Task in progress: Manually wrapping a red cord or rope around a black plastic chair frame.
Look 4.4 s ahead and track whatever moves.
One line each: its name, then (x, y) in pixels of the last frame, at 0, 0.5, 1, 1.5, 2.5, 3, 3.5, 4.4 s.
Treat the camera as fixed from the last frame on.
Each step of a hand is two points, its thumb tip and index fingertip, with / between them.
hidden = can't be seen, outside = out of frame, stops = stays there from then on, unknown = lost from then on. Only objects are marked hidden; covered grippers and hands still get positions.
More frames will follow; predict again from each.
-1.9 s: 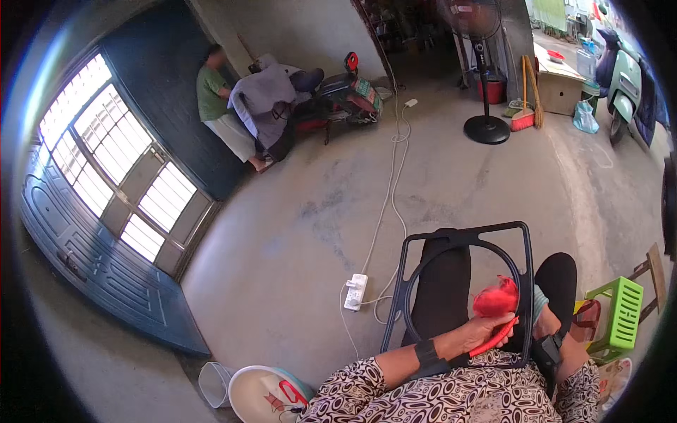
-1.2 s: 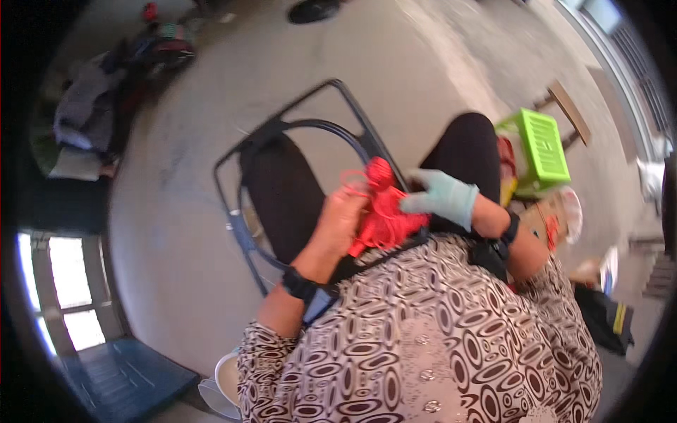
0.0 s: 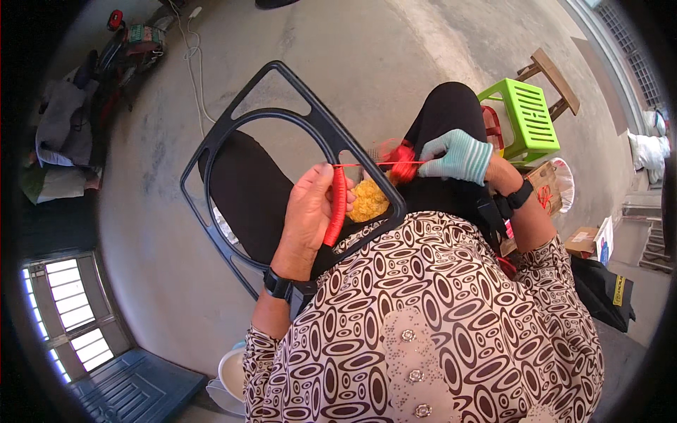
black plastic chair frame: (326, 131) (303, 131) (323, 130) (337, 128) (346, 119) (347, 128) stops
bundle of red cord: (400, 162) (435, 123) (448, 112) (401, 111) (364, 175) (370, 203) (373, 205) (474, 133)
left hand: (326, 168)/(339, 174) (306, 169)/(321, 174) (322, 167)/(337, 171) (334, 171)/(350, 175) (346, 169)/(351, 162) (347, 167)/(350, 170) (349, 166)/(354, 173) (343, 160)/(355, 168)
right hand: (424, 174)/(424, 170) (446, 148)/(449, 139) (471, 129)/(465, 106) (420, 87)/(418, 84) (361, 154)/(354, 147) (374, 194)/(375, 183) (376, 174)/(367, 180) (491, 103)/(473, 105)

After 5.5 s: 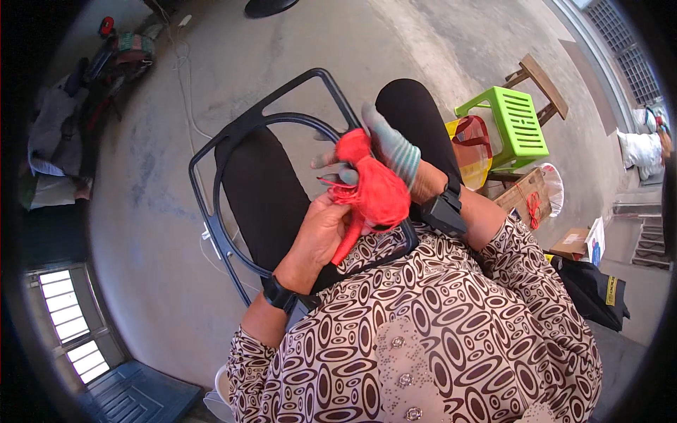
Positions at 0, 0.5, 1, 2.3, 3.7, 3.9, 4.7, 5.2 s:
black plastic chair frame: (330, 131) (334, 145) (332, 140) (368, 138) (338, 139) (336, 139) (363, 143) (339, 126)
bundle of red cord: (372, 184) (375, 231) (444, 156) (327, 172) (408, 187) (468, 137) (403, 125) (375, 175)
left hand: (354, 193)/(360, 182) (336, 190)/(341, 192) (331, 178)/(344, 185) (355, 187)/(365, 190) (335, 180)/(340, 185) (334, 181)/(345, 187) (355, 183)/(359, 190) (357, 179)/(368, 163)
right hand: (353, 129)/(333, 150) (367, 220)/(372, 208) (474, 114)/(447, 123) (353, 133)/(341, 150) (408, 155)/(392, 164) (501, 116)/(483, 115) (406, 107)/(410, 95) (363, 125)/(340, 140)

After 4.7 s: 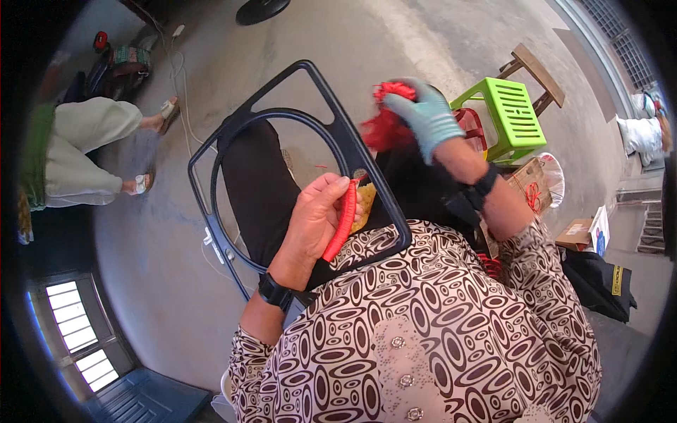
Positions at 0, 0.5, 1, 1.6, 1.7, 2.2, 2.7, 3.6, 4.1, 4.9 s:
black plastic chair frame: (345, 137) (321, 123) (350, 129) (342, 131) (338, 134) (324, 139) (319, 138) (329, 133) (350, 129) (332, 133)
bundle of red cord: (387, 118) (359, 169) (369, 201) (372, 201) (375, 202) (377, 188) (424, 136) (442, 110) (320, 198) (357, 190)
left hand: (339, 178)/(344, 184) (340, 173)/(351, 157) (349, 169)/(356, 165) (341, 169)/(352, 170) (340, 169)/(352, 171) (326, 174)/(335, 173) (325, 173)/(334, 181) (327, 171)/(344, 174) (339, 179)/(360, 181) (330, 173)/(336, 173)
right hand: (388, 100)/(392, 88) (344, 121)/(322, 137) (373, 200)/(367, 188) (370, 184)/(356, 196) (372, 168)/(353, 190) (378, 166)/(364, 170) (446, 126)/(436, 115) (445, 107)/(454, 89) (347, 121)/(327, 152) (343, 184)/(343, 164)

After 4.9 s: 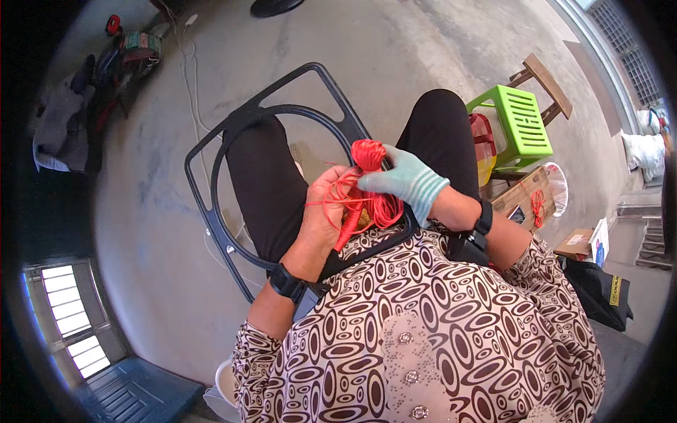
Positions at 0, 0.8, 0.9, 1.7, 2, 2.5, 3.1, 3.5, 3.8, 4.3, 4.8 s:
black plastic chair frame: (352, 131) (356, 134) (356, 133) (352, 138) (349, 132) (378, 130) (371, 139) (354, 217) (363, 188) (361, 214) (350, 173)
bundle of red cord: (372, 190) (389, 210) (390, 210) (508, 138) (481, 142) (359, 100) (389, 71) (421, 188) (383, 153) (309, 166) (360, 178)
left hand: (347, 171)/(353, 171) (354, 165)/(360, 173) (354, 166)/(361, 175) (351, 173)/(367, 184) (345, 168)/(357, 174) (375, 173)/(385, 184) (361, 170)/(377, 182) (324, 244)/(324, 253) (359, 224)/(366, 216) (360, 199)/(363, 197) (344, 189)/(356, 196)
right hand: (360, 183)/(359, 163) (383, 186)/(374, 201) (390, 177)/(377, 195) (514, 114)/(499, 120) (496, 107)/(467, 115) (364, 86)/(352, 114) (404, 46)/(397, 49) (430, 202)/(427, 186) (393, 160)/(391, 147) (336, 183)/(305, 149) (382, 179)/(373, 129)

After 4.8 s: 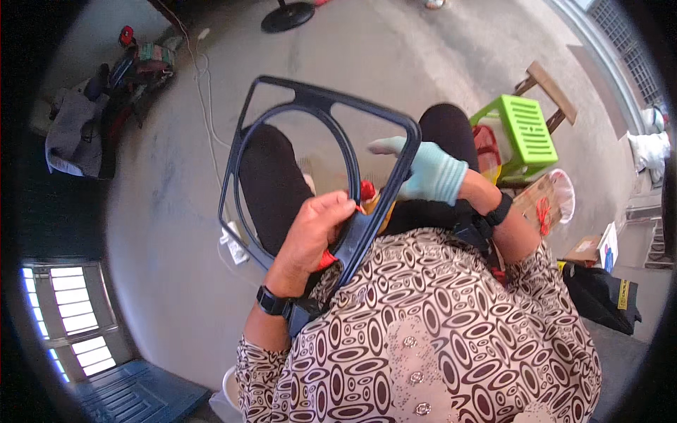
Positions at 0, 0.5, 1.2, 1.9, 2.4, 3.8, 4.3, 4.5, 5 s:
black plastic chair frame: (357, 186) (319, 215) (335, 213) (347, 208) (360, 214) (352, 214) (349, 217) (355, 219) (366, 220)
bundle of red cord: (367, 191) (403, 196) (456, 189) (446, 159) (369, 174) (431, 194) (447, 153) (378, 177) (364, 180)
left hand: (351, 201)/(362, 208) (305, 200)/(312, 197) (328, 203)/(332, 199) (337, 197)/(339, 198) (351, 203)/(355, 208) (343, 197)/(348, 201) (336, 198)/(341, 202) (348, 202)/(349, 205) (341, 179)/(354, 193)
right hand: (388, 192)/(379, 144) (406, 192)/(409, 191) (462, 166)/(445, 162) (465, 130)/(449, 133) (364, 163)/(346, 149) (459, 165)/(434, 162) (461, 124)/(446, 130) (379, 169)/(368, 159) (348, 163)/(345, 178)

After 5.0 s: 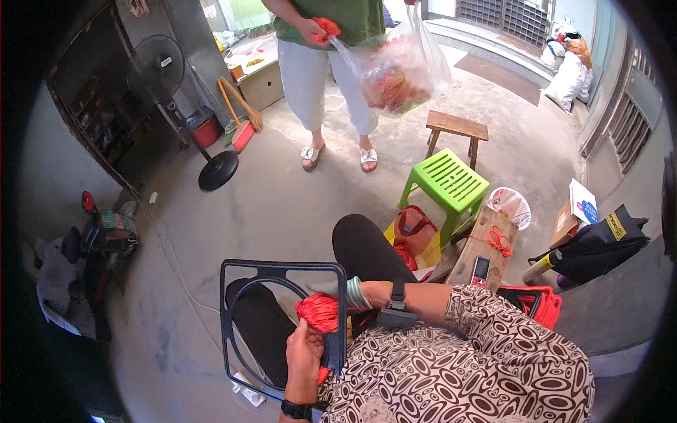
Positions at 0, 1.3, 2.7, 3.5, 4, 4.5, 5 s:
black plastic chair frame: (332, 341) (317, 346) (327, 340) (329, 345) (335, 348) (327, 348) (327, 347)
bundle of red cord: (318, 312) (435, 237) (364, 242) (336, 301) (322, 319) (397, 255) (396, 267)
left hand: (300, 319)/(314, 325) (301, 337)/(304, 334) (306, 326)/(321, 323) (316, 333)/(317, 334) (301, 321)/(315, 317) (314, 334)/(320, 331) (312, 331)/(312, 330)
right hand: (300, 306)/(305, 315) (440, 215)/(430, 222) (375, 216)/(356, 219) (337, 298)/(326, 292) (303, 300)/(299, 312) (392, 226)/(378, 244) (388, 242)/(380, 259)

